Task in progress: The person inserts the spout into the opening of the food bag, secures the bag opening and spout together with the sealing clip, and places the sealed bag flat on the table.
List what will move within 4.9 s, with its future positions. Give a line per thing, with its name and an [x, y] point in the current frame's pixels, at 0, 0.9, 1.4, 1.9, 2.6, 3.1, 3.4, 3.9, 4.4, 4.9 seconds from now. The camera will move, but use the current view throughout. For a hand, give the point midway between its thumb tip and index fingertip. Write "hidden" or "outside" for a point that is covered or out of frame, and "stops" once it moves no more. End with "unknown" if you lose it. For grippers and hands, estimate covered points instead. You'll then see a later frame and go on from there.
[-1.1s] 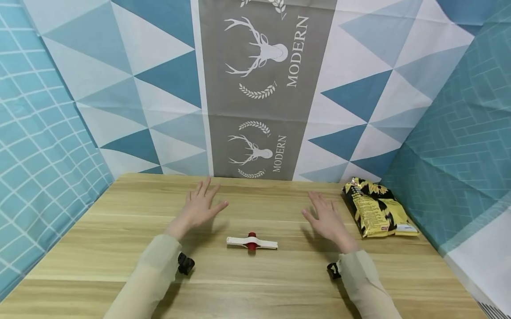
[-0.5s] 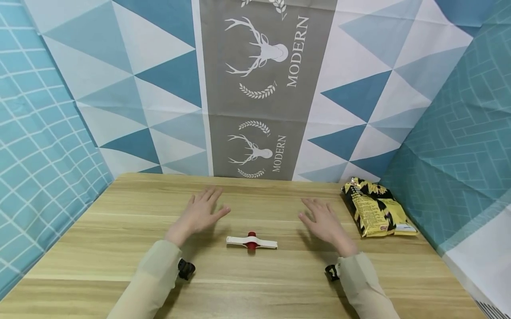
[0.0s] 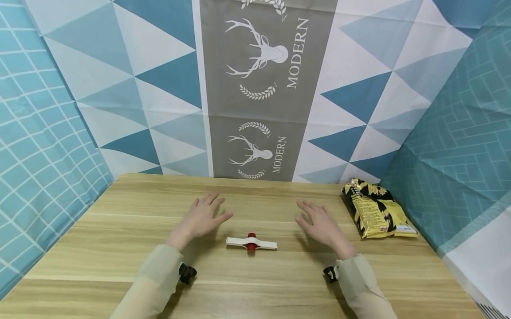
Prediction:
white sealing clip: [252, 242] [252, 242] [252, 242] [252, 242] [252, 242] [251, 242] [252, 241] [252, 241] [254, 236] [256, 231]
left hand: [223, 207] [227, 216] [230, 224] [235, 229] [239, 238] [240, 245] [240, 247] [239, 247] [242, 243] [243, 238]
right hand: [293, 212] [283, 222] [278, 230] [270, 237] [262, 245] [262, 247] [264, 251] [265, 249] [266, 244] [267, 240]

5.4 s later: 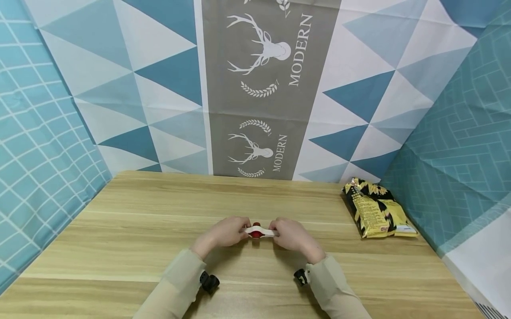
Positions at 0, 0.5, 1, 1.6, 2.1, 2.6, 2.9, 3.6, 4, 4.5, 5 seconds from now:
white sealing clip: [257, 229] [258, 227] [258, 227] [259, 225] [261, 224] [261, 222] [262, 220] [264, 216] stops
red spout: [256, 232] [257, 229] [258, 227] [258, 223] [259, 219] [260, 215] [261, 213] [263, 209] stops
left hand: [244, 234] [246, 233] [247, 232] [248, 230] [248, 227] [249, 223] [252, 219] [254, 213] stops
right hand: [269, 238] [269, 234] [270, 232] [270, 227] [270, 223] [270, 221] [271, 220] [268, 217] stops

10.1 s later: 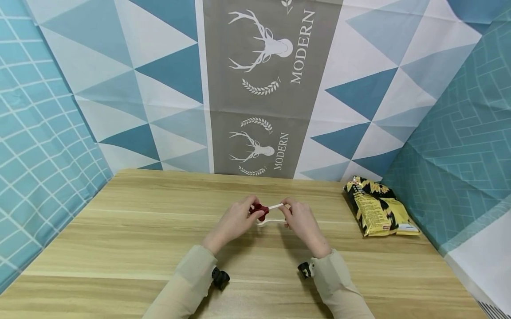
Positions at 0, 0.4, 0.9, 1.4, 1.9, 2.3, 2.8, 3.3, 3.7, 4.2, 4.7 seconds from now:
white sealing clip: [271, 215] [270, 217] [270, 219] [269, 221] [267, 224] [267, 227] [266, 228] stops
right hand: [275, 208] [274, 209] [274, 211] [275, 213] [275, 217] [275, 220] [276, 223] stops

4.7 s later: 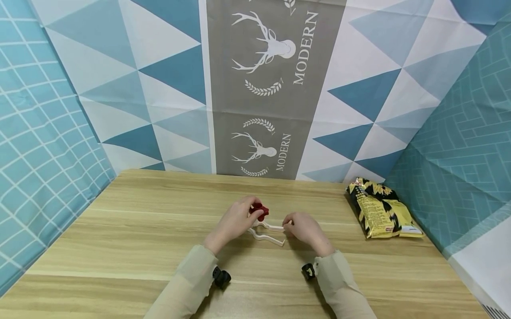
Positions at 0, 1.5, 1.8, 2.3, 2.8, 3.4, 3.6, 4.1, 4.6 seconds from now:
red spout: [259, 211] [259, 211] [260, 211] [258, 210] [263, 215] [266, 216] [269, 216] stops
left hand: [258, 211] [258, 211] [258, 211] [256, 208] [261, 214] [265, 215] [267, 215] stops
right hand: [280, 228] [318, 207] [321, 205] [340, 203] [363, 201] [386, 199] [389, 201] [396, 202] [399, 203]

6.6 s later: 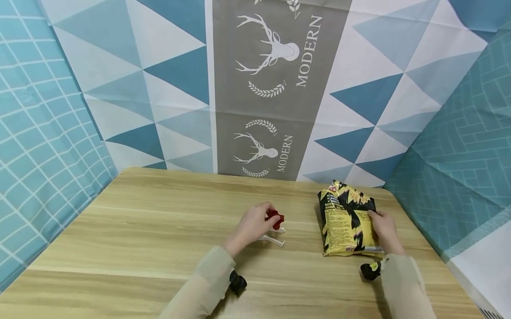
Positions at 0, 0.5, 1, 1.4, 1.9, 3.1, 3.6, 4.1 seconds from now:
red spout: [275, 219] [276, 219] [278, 215] [279, 208] [279, 198] [287, 183] [292, 186] [291, 188]
yellow and black snack bag: [349, 222] [343, 220] [339, 222] [334, 223] [327, 223] [319, 225] stops
left hand: [274, 217] [274, 217] [277, 214] [277, 206] [276, 194] [282, 179] [291, 185] [294, 189]
right hand: [369, 214] [363, 213] [361, 211] [354, 209] [349, 209] [340, 211] stops

